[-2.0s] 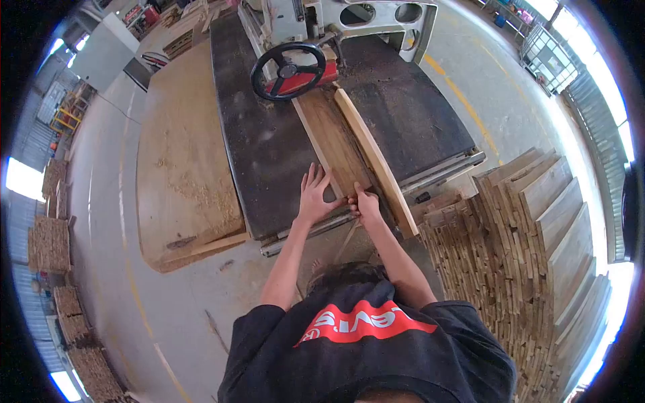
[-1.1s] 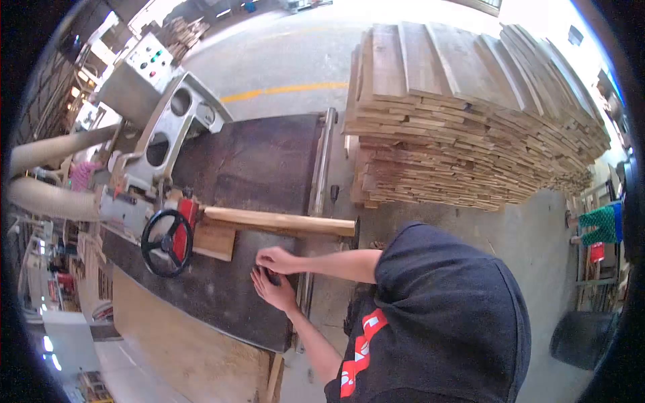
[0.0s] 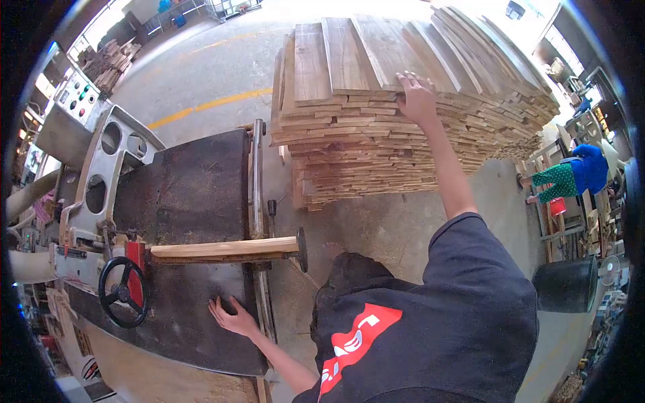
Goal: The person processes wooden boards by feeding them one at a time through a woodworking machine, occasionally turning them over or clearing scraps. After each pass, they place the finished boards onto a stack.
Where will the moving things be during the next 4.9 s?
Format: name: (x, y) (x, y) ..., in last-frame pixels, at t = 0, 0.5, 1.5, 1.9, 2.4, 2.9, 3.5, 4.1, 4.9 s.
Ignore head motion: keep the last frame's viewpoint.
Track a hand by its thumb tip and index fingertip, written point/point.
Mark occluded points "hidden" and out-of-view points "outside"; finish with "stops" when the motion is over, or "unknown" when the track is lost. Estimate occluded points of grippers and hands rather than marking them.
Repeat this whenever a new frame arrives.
wide wooden board: (400, 52) (396, 54) (399, 80) (401, 115) (224, 322) (225, 331) (200, 310) (184, 310) (154, 314)
left hand: (229, 297)/(218, 298) (229, 297)/(218, 299) (231, 295)/(217, 298) (228, 297)/(217, 299) (234, 354)/(224, 349) (315, 328)/(267, 347) (291, 311)/(247, 325) (259, 310)/(219, 323) (206, 307)/(175, 319)
right hand: (402, 97)/(400, 73) (401, 87)/(393, 77) (377, 112)/(380, 87) (522, 112)/(508, 107) (259, 236)/(255, 234) (297, 292)/(305, 298) (280, 276)/(286, 280) (248, 278)/(262, 290) (198, 277)/(209, 282)

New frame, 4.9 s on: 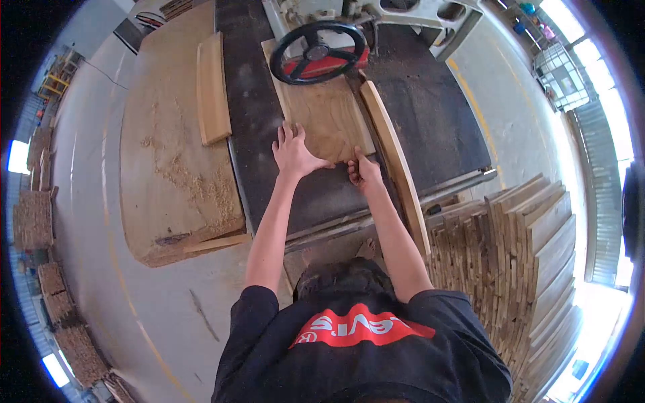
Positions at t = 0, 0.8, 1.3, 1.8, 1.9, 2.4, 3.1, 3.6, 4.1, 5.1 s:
wide wooden board: (321, 109) (258, 37) (258, 37) (258, 37) (258, 37) (258, 37) hidden hidden hidden hidden
medium-width tan plank: (213, 89) (216, 86) (217, 117) (269, 202) (277, 209) (297, 241) (362, 222) (381, 202) (377, 192) (337, 108)
left hand: (330, 165)/(296, 125) (230, 107)/(198, 113) (252, 141)/(218, 142) (313, 229)/(271, 225) (315, 239)/(277, 230) (281, 267)/(297, 252) (354, 254)/(352, 236) (363, 236)/(362, 219) (367, 229)/(363, 211) (244, 164)/(234, 158)
right hand: (356, 146)/(351, 158) (333, 130)/(338, 143) (330, 130)/(336, 141) (340, 140)/(338, 144) (344, 144)/(342, 148) (348, 149)/(346, 153) (367, 286)/(363, 266) (379, 259)/(372, 251) (376, 254)/(372, 268) (345, 146)/(340, 158)

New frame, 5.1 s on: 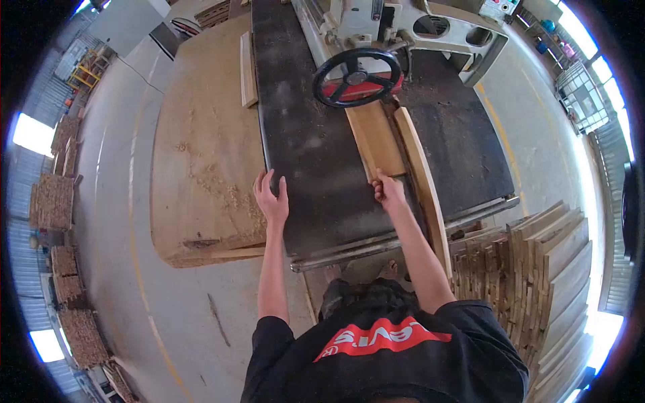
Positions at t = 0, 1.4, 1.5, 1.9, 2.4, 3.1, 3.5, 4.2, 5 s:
narrow brown wooden strip: (248, 69) (314, 178) (323, 195) (332, 210) (362, 240) (398, 220) (400, 198) (390, 151) (378, 122)
left hand: (280, 179)/(271, 172) (349, 247)/(327, 231) (362, 257)/(334, 240) (366, 264)/(340, 242) (348, 253)/(381, 247) (397, 249)/(391, 248) (414, 247)/(399, 230) (407, 190)/(388, 178) (254, 146)/(210, 144)
right hand: (377, 169)/(372, 180) (360, 152)/(366, 162) (358, 154)/(363, 162) (382, 206)/(372, 209) (385, 314)/(397, 275) (407, 285)/(396, 285) (417, 266)/(404, 268) (399, 211)/(395, 218) (370, 155)/(375, 168)

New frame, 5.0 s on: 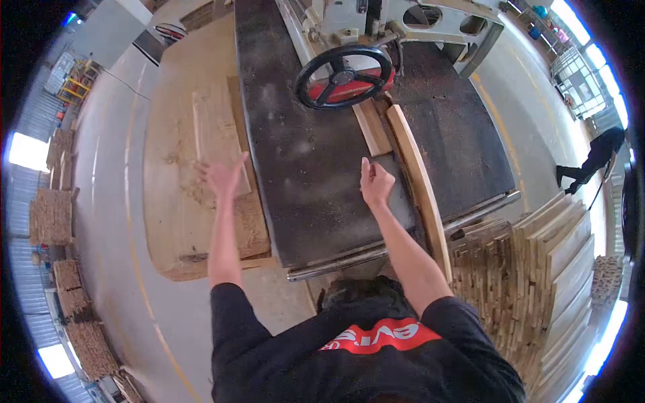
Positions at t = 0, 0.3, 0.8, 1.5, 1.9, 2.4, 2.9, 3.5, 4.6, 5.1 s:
pale grained wooden board: (220, 139) (220, 145) (234, 184) (275, 278) (283, 293) (300, 283) (374, 254) (391, 220) (363, 148) (341, 107)
left hand: (243, 156)/(198, 157) (241, 161)/(201, 162) (296, 178)/(278, 179) (284, 328)/(296, 310) (268, 327)/(283, 303) (312, 298)/(318, 277) (376, 287)/(361, 273) (402, 265)/(368, 238) (363, 166)/(336, 141) (268, 103)/(250, 100)
right hand: (363, 159)/(370, 172) (359, 160)/(365, 172) (366, 163)/(369, 174) (372, 174)/(370, 174) (372, 174)/(370, 177) (366, 258)/(357, 255) (397, 299)/(390, 289) (401, 273)/(398, 283) (374, 177)/(369, 187) (351, 152)/(353, 164)

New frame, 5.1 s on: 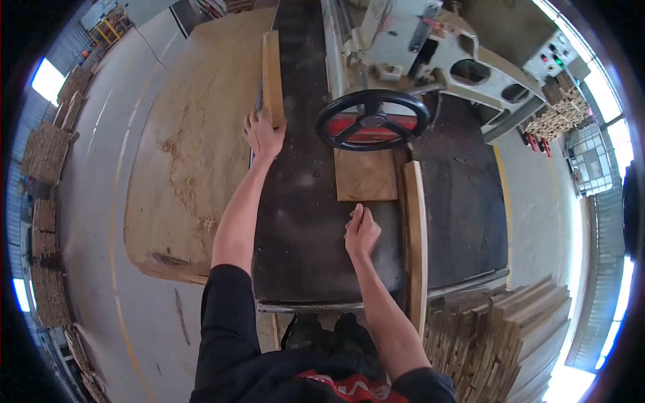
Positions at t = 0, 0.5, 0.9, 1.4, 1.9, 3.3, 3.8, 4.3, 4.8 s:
narrow golden wooden strip: (272, 81) (284, 123) (300, 206) (303, 262) (319, 279) (390, 249) (392, 245) (387, 200) (384, 176)
left hand: (282, 120)/(264, 111) (302, 181)/(281, 169) (303, 285)/(287, 267) (303, 330)/(290, 319) (319, 336)/(333, 329) (401, 315)/(379, 310) (398, 330)/(383, 310) (400, 260)/(380, 244) (375, 311)/(377, 292)
right hand: (355, 201)/(354, 213) (350, 208)/(354, 219) (353, 211)/(353, 217) (365, 260)/(363, 262) (352, 357)/(362, 333) (384, 320)/(374, 329) (386, 322)/(373, 322) (384, 251)/(378, 254) (384, 201)/(372, 209)

